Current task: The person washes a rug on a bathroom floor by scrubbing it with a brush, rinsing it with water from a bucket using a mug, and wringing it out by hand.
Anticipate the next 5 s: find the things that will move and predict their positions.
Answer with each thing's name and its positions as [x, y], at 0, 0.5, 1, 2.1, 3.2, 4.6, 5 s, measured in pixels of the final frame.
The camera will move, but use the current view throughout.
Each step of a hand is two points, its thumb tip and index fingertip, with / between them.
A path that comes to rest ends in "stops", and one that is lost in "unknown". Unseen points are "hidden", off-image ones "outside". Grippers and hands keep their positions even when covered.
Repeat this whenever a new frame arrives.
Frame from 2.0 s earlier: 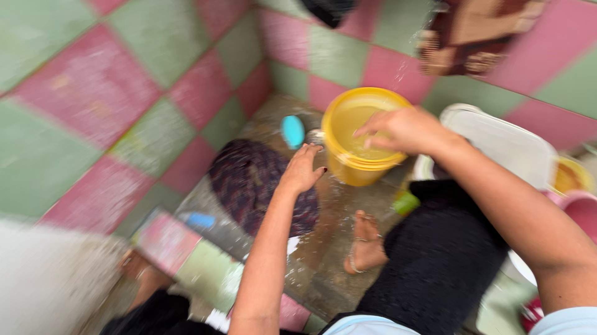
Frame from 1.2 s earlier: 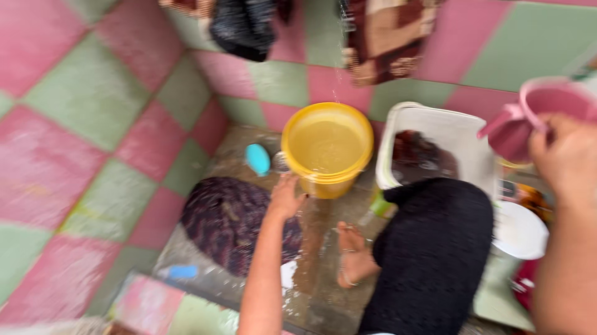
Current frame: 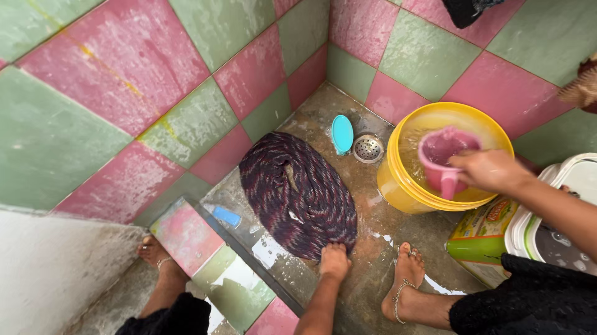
dark purple braided oval rug: [298, 196] [314, 217] [314, 217] [308, 207] [315, 195] [315, 195] [320, 203]
pink plastic mug: [449, 159] [402, 173] [366, 235] [429, 154] stops
blue soap bar: [226, 216] [226, 216] [226, 216] [226, 216] [221, 200] [282, 198] [285, 226]
left hand: [347, 255]/[344, 249] [337, 192]/[340, 188] [317, 218]/[317, 190] [315, 173]/[306, 182] [244, 200]/[222, 200] [295, 219]/[285, 205] [297, 249]/[284, 236]
right hand: [459, 177]/[454, 166] [419, 183]/[414, 168] [359, 223]/[347, 218] [424, 110]/[429, 106] [321, 186]/[320, 170] [339, 251]/[338, 226] [348, 247]/[338, 243]

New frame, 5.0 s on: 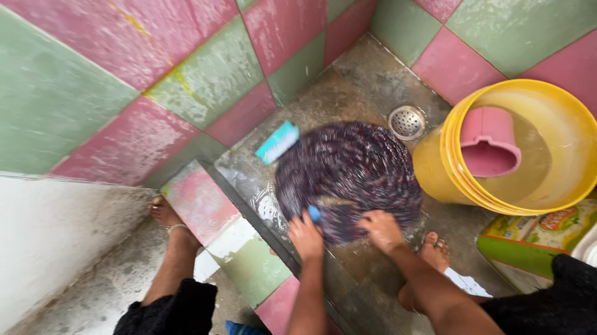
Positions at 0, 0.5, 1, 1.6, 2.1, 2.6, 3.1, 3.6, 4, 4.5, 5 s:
dark purple braided oval rug: [348, 181] [352, 196] [352, 196] [352, 196] [349, 182] [348, 185] [351, 173] [345, 171] [341, 164] [345, 160] [345, 158]
turquoise scrub brush: [277, 142] [277, 142] [298, 148] [354, 162] [304, 189] [349, 121] [341, 115] [307, 181] [289, 200] [299, 136] [310, 138]
blue soap bar: [313, 213] [293, 209] [280, 191] [256, 150] stops
left hand: [316, 227]/[303, 212] [286, 199]/[294, 198] [284, 185]/[287, 191] [318, 165]/[316, 153] [317, 213]/[277, 207] [319, 213]/[281, 205] [322, 194]/[285, 180] [322, 213]/[285, 214] [324, 208]/[287, 204] [326, 213]/[290, 209] [330, 216]/[290, 205]
right hand: [372, 230]/[360, 224] [323, 163]/[318, 147] [312, 154]/[305, 143] [351, 178]/[356, 148] [312, 188]/[298, 171] [341, 150]/[343, 139] [336, 134]/[338, 108] [318, 191]/[306, 183] [300, 200]/[277, 197] [308, 147]/[298, 132] [324, 155]/[314, 137]

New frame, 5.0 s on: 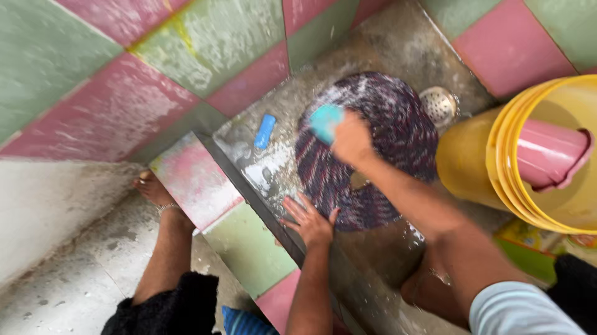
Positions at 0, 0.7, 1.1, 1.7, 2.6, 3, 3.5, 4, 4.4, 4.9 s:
dark purple braided oval rug: [366, 151] [366, 148] [369, 149] [341, 136] [346, 142] [359, 198] [365, 218] [376, 204] [378, 205] [379, 209]
turquoise scrub brush: [327, 123] [322, 121] [332, 94] [350, 196] [410, 155] [410, 189] [424, 165] [370, 131] [396, 126] [350, 159]
left hand: [339, 211]/[296, 195] [344, 206]/[299, 188] [342, 197]/[297, 174] [343, 211]/[311, 186] [335, 220]/[313, 200] [383, 254]/[378, 245] [338, 200]/[313, 173] [348, 219]/[307, 195] stops
right hand: [341, 143]/[332, 122] [329, 149]/[327, 128] [332, 116]/[329, 80] [351, 217]/[342, 198] [392, 166]/[405, 149] [403, 178]/[418, 165] [407, 173]/[429, 155] [372, 149]/[373, 124] [387, 136]/[395, 117] [348, 176]/[363, 171]

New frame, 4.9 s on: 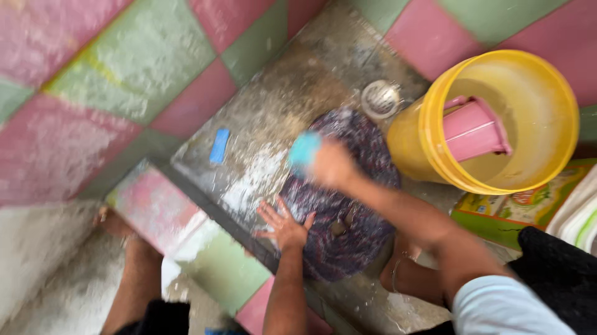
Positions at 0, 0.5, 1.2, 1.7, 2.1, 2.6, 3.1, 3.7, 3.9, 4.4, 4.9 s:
turquoise scrub brush: [306, 152] [308, 185] [299, 203] [293, 161] [293, 170] [317, 142] [312, 138] [312, 132] [299, 142] [297, 201] [307, 161]
right hand: [307, 169]/[321, 162] [328, 144]/[326, 132] [311, 176]/[314, 158] [293, 183]/[291, 166] [305, 154]/[311, 141] [318, 155]/[318, 147] [323, 160]/[321, 148] [326, 151]/[331, 131] [326, 132]/[325, 114] [314, 203]/[310, 191] [322, 174]/[306, 166]

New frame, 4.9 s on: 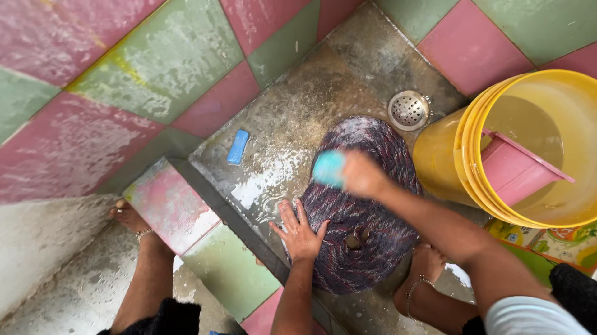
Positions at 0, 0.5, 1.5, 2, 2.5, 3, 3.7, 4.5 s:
dark purple braided oval rug: [360, 205] [334, 176] [317, 183] [320, 178] [322, 187] [325, 188] [323, 189] [320, 189]
turquoise scrub brush: [329, 168] [368, 170] [346, 184] [315, 175] [337, 173] [321, 179] [331, 194] [332, 193]
left hand: [328, 220]/[293, 198] [320, 153]/[306, 145] [337, 191]/[335, 171] [304, 179]/[293, 162] [342, 189]/[334, 163] [315, 181]/[308, 166] [311, 176]/[288, 161] [330, 215]/[339, 192]
right hand: [344, 183]/[329, 173] [381, 173]/[358, 166] [353, 215]/[357, 208] [359, 216]/[361, 213] [337, 210]/[343, 198] [352, 221]/[350, 214] [351, 217]/[348, 203] [370, 218]/[389, 197]

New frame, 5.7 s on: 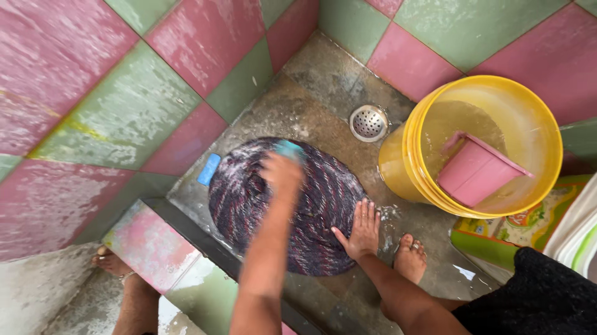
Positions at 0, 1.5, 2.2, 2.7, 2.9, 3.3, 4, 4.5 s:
dark purple braided oval rug: [288, 205] [285, 202] [285, 207] [280, 205] [277, 204] [274, 195] [318, 217] [331, 219]
turquoise scrub brush: [288, 154] [267, 227] [336, 218] [322, 233] [337, 217] [355, 190] [350, 190] [295, 180]
left hand: [305, 162]/[290, 156] [296, 236]/[281, 220] [314, 245]/[295, 222] [310, 261]/[274, 229] [311, 270]/[275, 234] [316, 261]/[277, 229] [280, 232]/[244, 218] [314, 256]/[264, 250]
right hand: [334, 227]/[361, 201] [343, 257]/[341, 237] [326, 239]/[334, 202] [342, 223]/[337, 198] [340, 232]/[340, 215] [343, 212]/[347, 187] [338, 211]/[352, 182] [298, 207]/[296, 191]

